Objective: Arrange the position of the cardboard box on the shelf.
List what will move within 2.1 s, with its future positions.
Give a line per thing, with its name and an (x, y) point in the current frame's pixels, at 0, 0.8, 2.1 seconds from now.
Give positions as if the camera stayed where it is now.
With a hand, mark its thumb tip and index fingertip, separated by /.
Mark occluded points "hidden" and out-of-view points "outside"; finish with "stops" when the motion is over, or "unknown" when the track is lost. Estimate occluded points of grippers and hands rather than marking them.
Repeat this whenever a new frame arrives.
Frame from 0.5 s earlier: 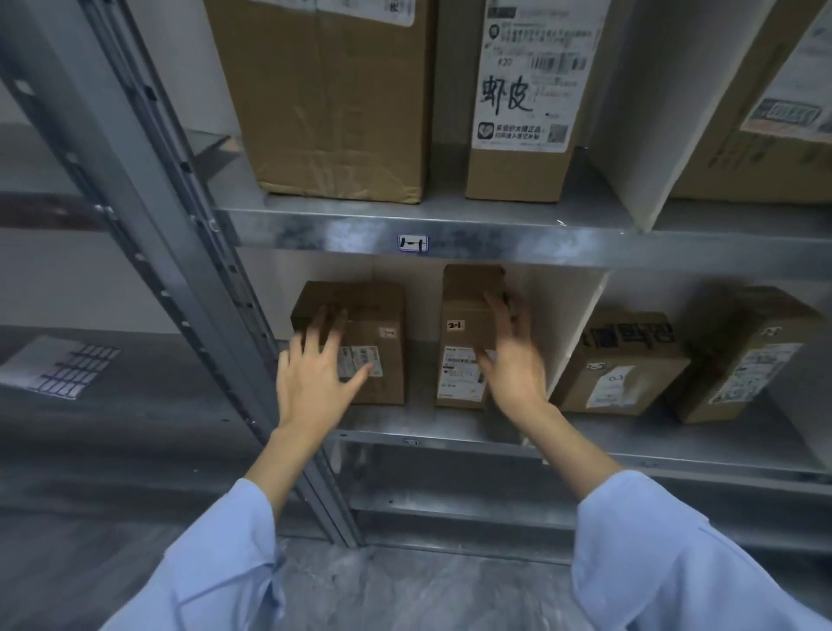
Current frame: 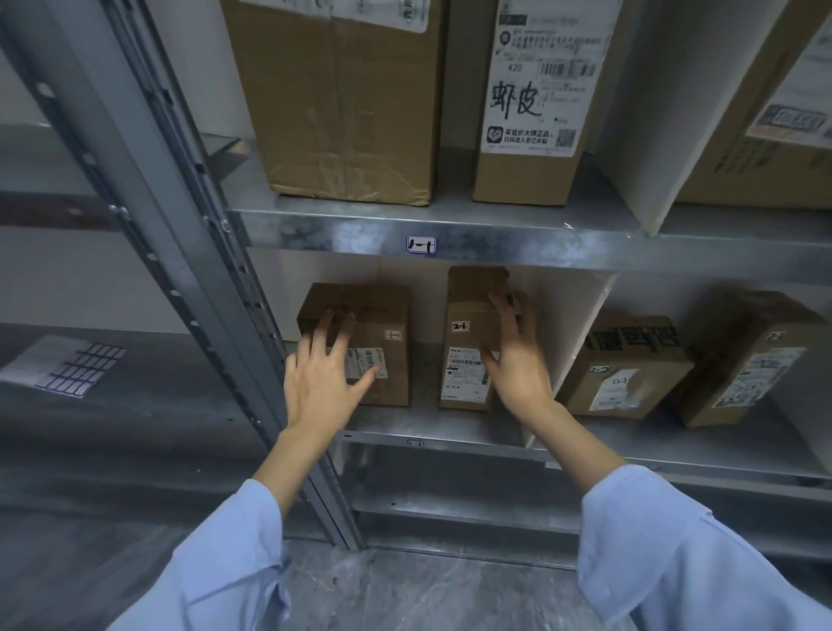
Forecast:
left hand: (374, 367)/(347, 319) (337, 238)/(286, 167) (360, 170)/(273, 64)
right hand: (485, 353)/(487, 297) (530, 278)/(535, 216) (530, 177)/(591, 39)

